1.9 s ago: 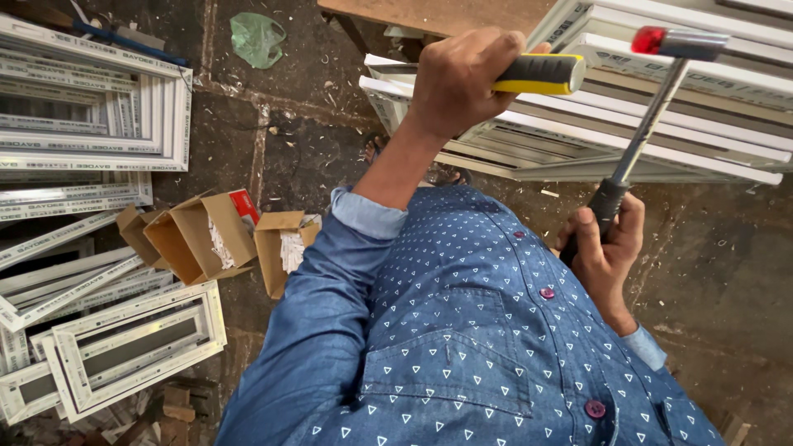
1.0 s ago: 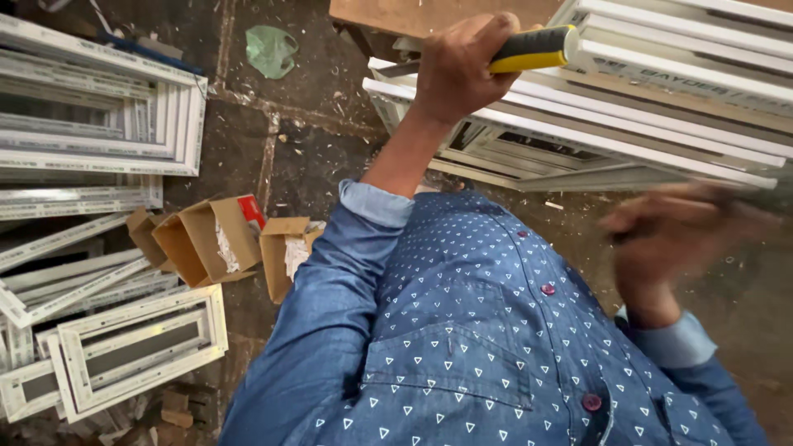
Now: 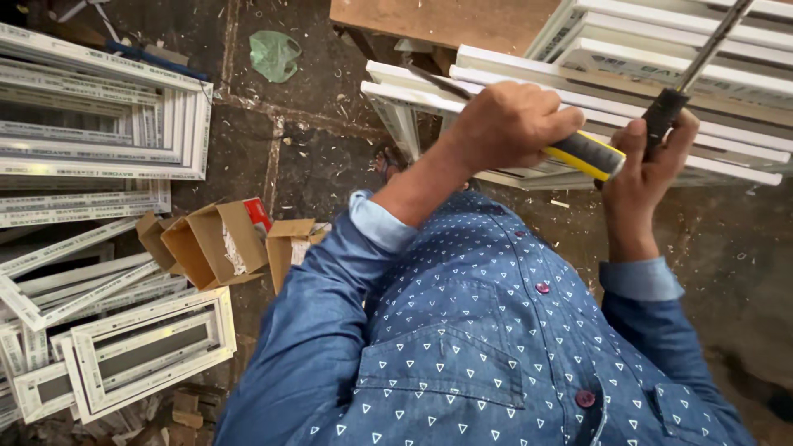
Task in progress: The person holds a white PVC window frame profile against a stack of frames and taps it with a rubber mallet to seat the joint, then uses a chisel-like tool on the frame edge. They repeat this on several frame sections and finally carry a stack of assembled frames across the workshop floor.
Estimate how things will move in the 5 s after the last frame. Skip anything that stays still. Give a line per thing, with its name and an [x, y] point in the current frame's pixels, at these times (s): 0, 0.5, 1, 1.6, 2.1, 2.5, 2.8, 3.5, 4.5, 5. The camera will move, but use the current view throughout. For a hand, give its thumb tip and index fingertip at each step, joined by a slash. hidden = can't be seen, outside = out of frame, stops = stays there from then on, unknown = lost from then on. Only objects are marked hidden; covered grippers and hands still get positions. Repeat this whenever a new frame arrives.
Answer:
yellow and grey handled chisel: [527, 126] [493, 91] [488, 78] [492, 50] [489, 45] [473, 32] [448, 42] [434, 126] [353, 89] [371, 90]
red-tipped mallet with black grip: [685, 84] [699, 64] [700, 63] [697, 63] [766, 190] [766, 148] [600, 101] [680, 44] [647, 62] [714, 112]
left hand: [551, 128]/[565, 114] [529, 81]/[525, 68] [533, 60]/[512, 55] [538, 34]/[519, 15] [530, 31]/[518, 15] [508, 37]/[504, 1] [476, 42]/[471, 20] [446, 114]/[458, 104] [373, 117]/[366, 106] [386, 116]/[378, 109]
right hand: [639, 121]/[658, 117] [647, 105]/[661, 100] [648, 107]/[662, 102] [646, 108]/[661, 104] [706, 157]/[692, 173] [722, 161]/[720, 170] [615, 173]/[636, 160] [632, 94]/[645, 89] [582, 117]/[605, 109] [629, 130]/[641, 137]

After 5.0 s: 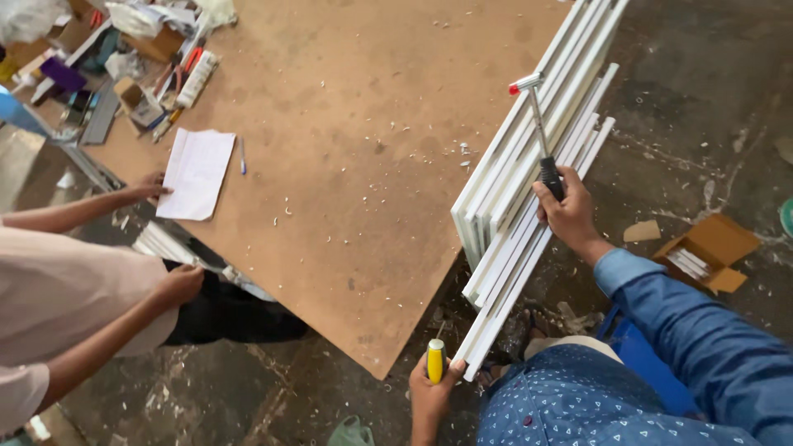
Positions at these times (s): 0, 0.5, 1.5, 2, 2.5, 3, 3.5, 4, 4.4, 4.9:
yellow and grey handled chisel: [435, 367] [427, 372] [425, 366] [436, 353] [404, 332] [455, 253] [458, 342] [428, 290] [421, 289] [423, 354]
red-tipped mallet with black grip: [541, 136] [545, 136] [568, 126] [551, 130] [576, 137] [614, 131] [583, 165] [604, 166] [606, 161] [589, 188]
left hand: [461, 362]/[451, 367] [444, 365]/[433, 369] [438, 358]/[420, 348] [454, 342]/[425, 327] [407, 316]/[382, 316] [449, 279]/[432, 293] [443, 376]/[420, 383] [394, 356]/[386, 336] [387, 349]/[375, 334] [400, 423]/[385, 406]
right hand: [537, 184]/[543, 177] [520, 184]/[530, 176] [531, 180]/[542, 170] [531, 184]/[541, 171] [548, 216]/[551, 196] [600, 201]/[588, 176] [575, 229]/[559, 204] [594, 229]/[585, 198] [593, 229]/[585, 196] [582, 244]/[565, 211]

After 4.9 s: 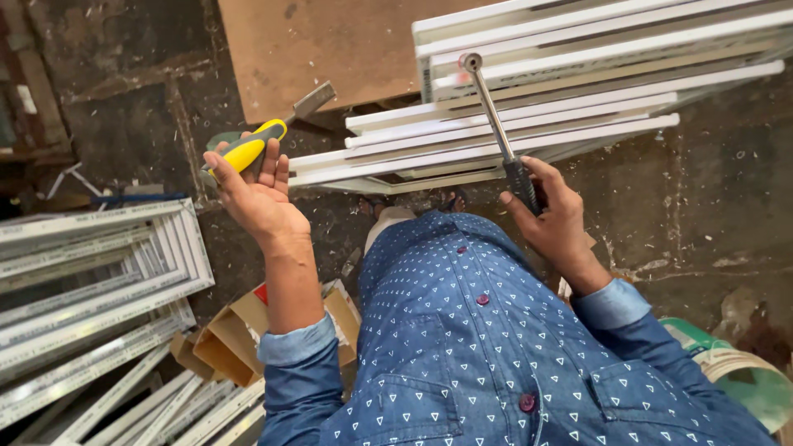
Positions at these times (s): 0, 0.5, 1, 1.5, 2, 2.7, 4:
yellow and grey handled chisel: [269, 133] [238, 136] [220, 102] [256, 86] [364, 39] outside hidden
red-tipped mallet with black grip: [499, 134] [419, 136] [419, 47] [406, 26] stops
left hand: [206, 161]/[222, 142] [182, 163]/[207, 147] [184, 120]/[212, 114] [222, 90]/[255, 96] [345, 53]/[380, 63] [286, 123]/[298, 134] [308, 271]/[319, 273]
right hand: [505, 196]/[527, 158] [443, 218]/[439, 162] [408, 48]/[424, 44] [381, 95]/[387, 84] [371, 169]/[374, 156] [375, 163]/[375, 155] [273, 165]/[267, 161]

